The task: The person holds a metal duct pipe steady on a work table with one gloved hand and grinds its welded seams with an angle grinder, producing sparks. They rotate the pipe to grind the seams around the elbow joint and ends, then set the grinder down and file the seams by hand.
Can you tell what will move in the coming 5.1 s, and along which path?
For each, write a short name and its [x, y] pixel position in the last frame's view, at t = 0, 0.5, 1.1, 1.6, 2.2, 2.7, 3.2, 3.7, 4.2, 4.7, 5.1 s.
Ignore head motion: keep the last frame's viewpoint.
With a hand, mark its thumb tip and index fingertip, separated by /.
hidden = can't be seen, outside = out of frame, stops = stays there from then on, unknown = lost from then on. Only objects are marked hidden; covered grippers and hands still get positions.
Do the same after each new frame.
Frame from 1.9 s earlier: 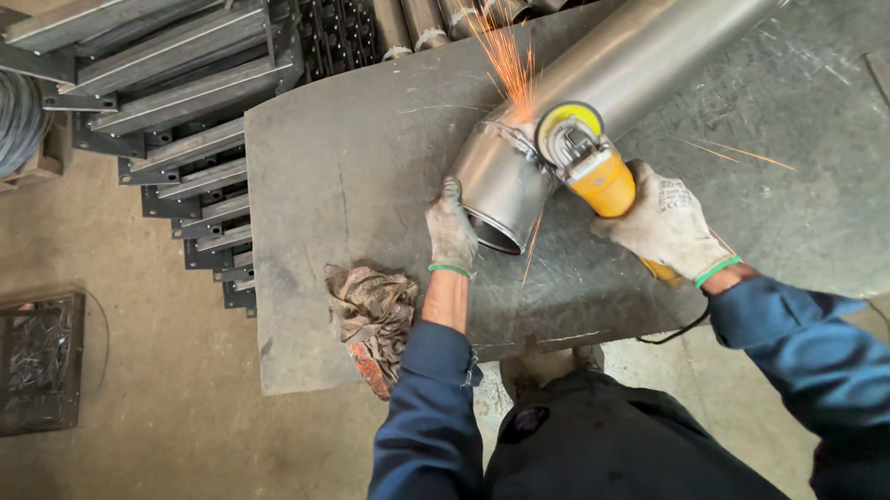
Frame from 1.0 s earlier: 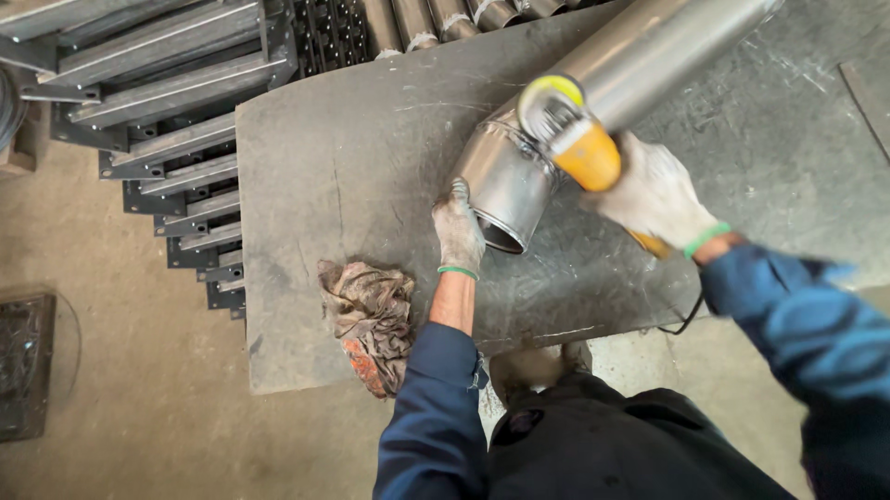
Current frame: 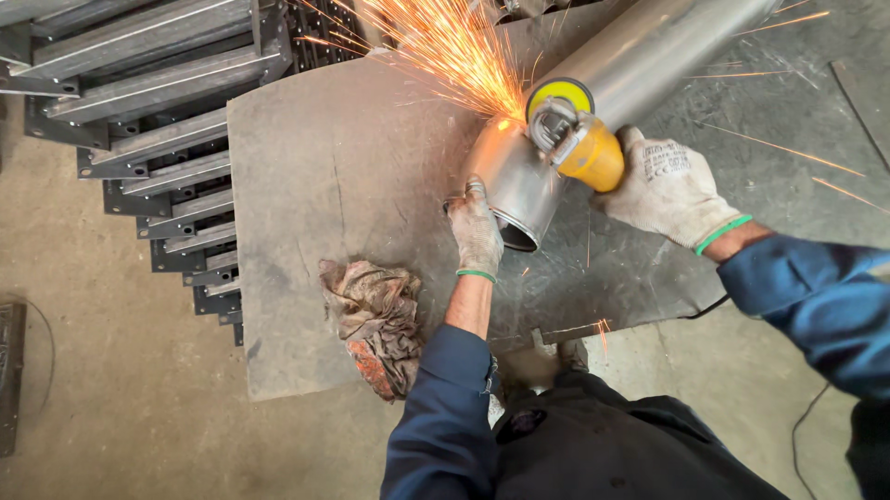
large bent steel duct pipe: [654, 49] [646, 52] [586, 43] [600, 18] [648, 47] [616, 117] [670, 94] [598, 102] [635, 147] [621, 169] [628, 180]
yellow angle grinder: [592, 156] [553, 122] [643, 196] [625, 167] [857, 237] outside outside outside outside [695, 461] [645, 397]
left hand: [470, 176]/[476, 191] [466, 179]/[470, 191] [457, 173]/[437, 176] [478, 189]/[463, 193] [504, 244]/[518, 209] [522, 327]/[507, 301] [579, 300]/[584, 278] [548, 295]/[567, 288] [589, 297]/[589, 296] [654, 294]/[676, 250] [647, 298]/[672, 247]
right hand: [596, 198]/[623, 153] [562, 165]/[582, 107] [632, 229]/[650, 184] [618, 200]/[631, 160] [821, 260]/[814, 234] outside outside outside outside/[885, 497] [673, 491]/[680, 462] [626, 415]/[620, 407]

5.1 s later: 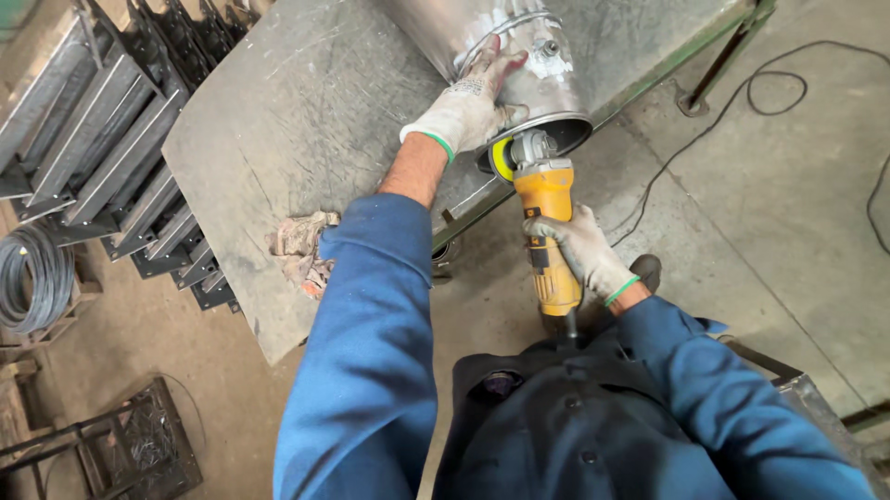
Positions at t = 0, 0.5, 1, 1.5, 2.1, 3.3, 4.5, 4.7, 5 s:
large bent steel duct pipe: [459, 17] [452, 18] [443, 13] outside outside outside outside [475, 56] [484, 114]
yellow angle grinder: [545, 206] [529, 202] [533, 200] [524, 204] [520, 203] [520, 202] outside outside outside
left hand: [520, 117]/[520, 55] [523, 114]/[522, 55] [522, 114]/[522, 53] [511, 116]/[513, 53] [510, 115]/[513, 52] [511, 112]/[512, 49] [557, 164]/[543, 144] [567, 283]/[561, 260] [429, 346]/[441, 345]
right hand: [529, 228]/[532, 227] [512, 220]/[514, 223] [516, 227]/[539, 210] [504, 228]/[515, 214] [503, 223]/[506, 222] [500, 223]/[511, 214] outside outside outside

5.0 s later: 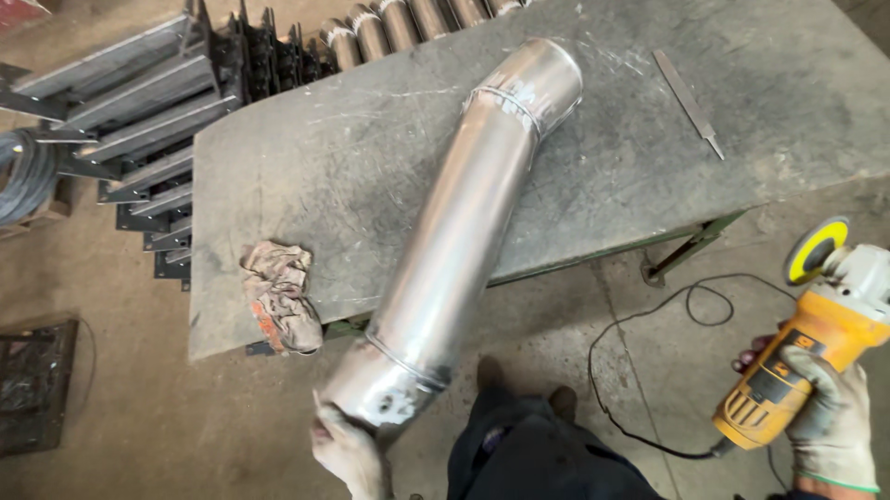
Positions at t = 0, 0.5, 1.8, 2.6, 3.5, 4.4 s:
large bent steel duct pipe: [456, 233] [428, 160] [426, 149] [418, 183] [458, 193] [463, 193]
yellow angle grinder: [815, 344] [811, 330] outside [717, 199] [681, 194] [673, 192]
left hand: [328, 405]/[341, 407] [238, 193]/[247, 217] [609, 93]/[627, 88] [630, 174]/[573, 113] [618, 183]/[563, 117] [622, 181]/[567, 115]
right hand: [791, 358]/[788, 343] [793, 335]/[784, 323] outside/[871, 200] [731, 220]/[709, 213] [697, 211]/[684, 207] [691, 214]/[678, 212]

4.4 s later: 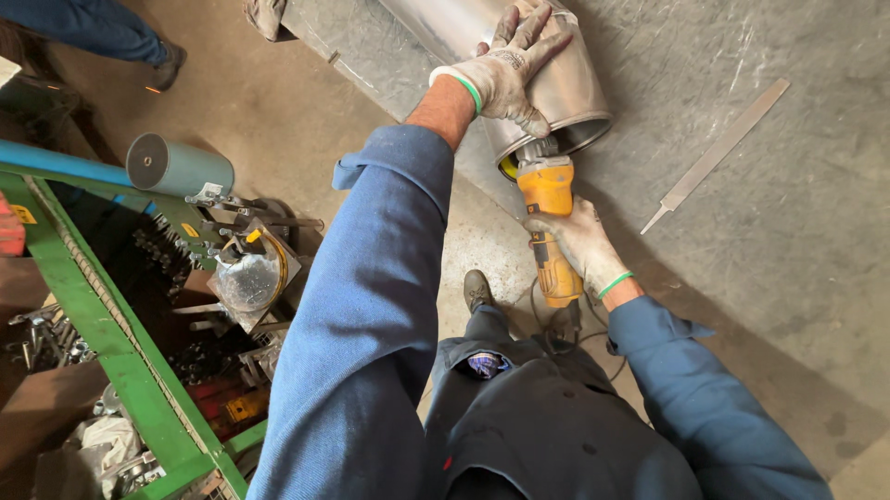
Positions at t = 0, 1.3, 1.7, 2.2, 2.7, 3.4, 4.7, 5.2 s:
large bent steel duct pipe: [466, 28] outside outside outside outside outside outside [475, 13]
yellow angle grinder: [548, 197] [850, 260] [873, 267] outside [844, 306] [719, 193] hidden hidden
flat metal hand file: [719, 153] [719, 153] [719, 153] [719, 153] [684, 160] [473, 230] outside outside
left hand: [529, 146]/[568, 34] [695, 374]/[703, 297] [710, 393]/[710, 297] [737, 324]/[759, 320] [632, 225]/[630, 221] [419, 257]/[423, 255] [366, 98]/[385, 85] outside
right hand: [529, 224]/[535, 216] [836, 295]/[799, 262] [838, 297]/[818, 262] [888, 320]/[862, 280] [791, 308]/[812, 296] [663, 204]/[745, 208] [550, 48]/[548, 67] outside

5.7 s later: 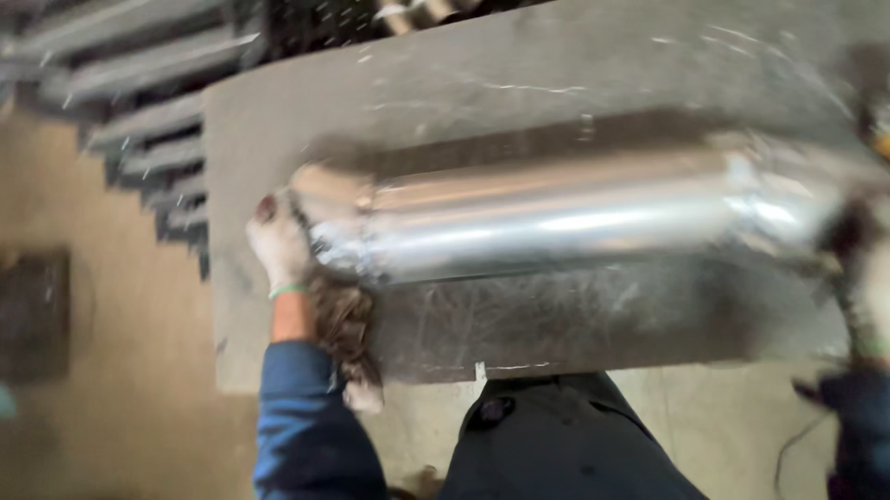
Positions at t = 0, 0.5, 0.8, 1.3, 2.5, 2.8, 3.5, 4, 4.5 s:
large bent steel duct pipe: [549, 211] [523, 188] [527, 187] [537, 175] [566, 164] [576, 161] [543, 157] [518, 167] [496, 166]
flat metal hand file: [822, 166] outside [825, 92] [548, 226] [420, 200] [410, 223] [521, 223] [580, 251] outside
left hand: [285, 189]/[299, 201] [609, 212]/[567, 156] [641, 210]/[632, 147] [404, 165]/[394, 153] [380, 154]/[369, 140] [370, 157]/[356, 134] [368, 149]/[368, 146] [373, 154]/[375, 160] [374, 153]/[371, 160]

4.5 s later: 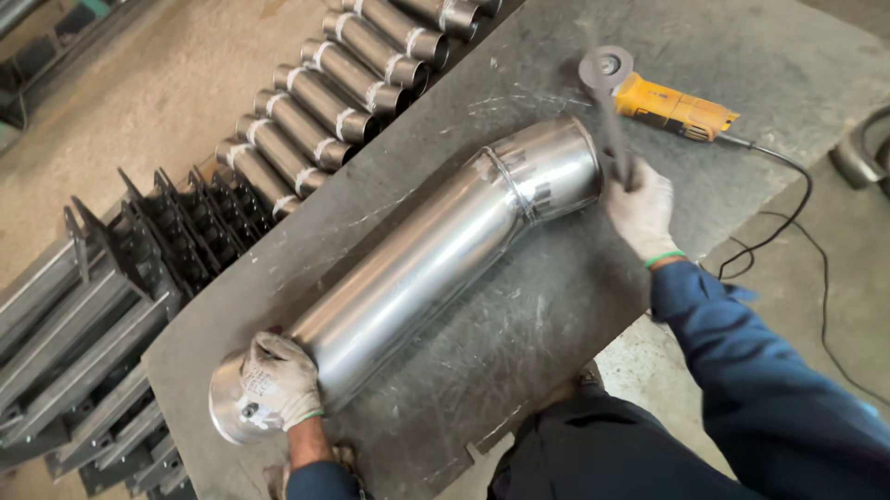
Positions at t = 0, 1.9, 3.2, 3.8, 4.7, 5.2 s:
large bent steel duct pipe: [406, 271] [398, 233] [421, 238] [400, 243] [394, 221] [391, 213]
flat metal hand file: [606, 108] hidden [390, 198] [435, 209] [403, 209] [382, 168]
left hand: [268, 330]/[275, 335] [204, 298]/[197, 314] [221, 372]/[239, 378] [213, 393]/[237, 390] [183, 344]/[204, 356] [180, 334]/[199, 349]
right hand: [607, 173]/[609, 152] [576, 147]/[574, 128] [429, 258]/[422, 236] [469, 260]/[467, 241] [440, 253]/[436, 240] [424, 220]/[422, 199]

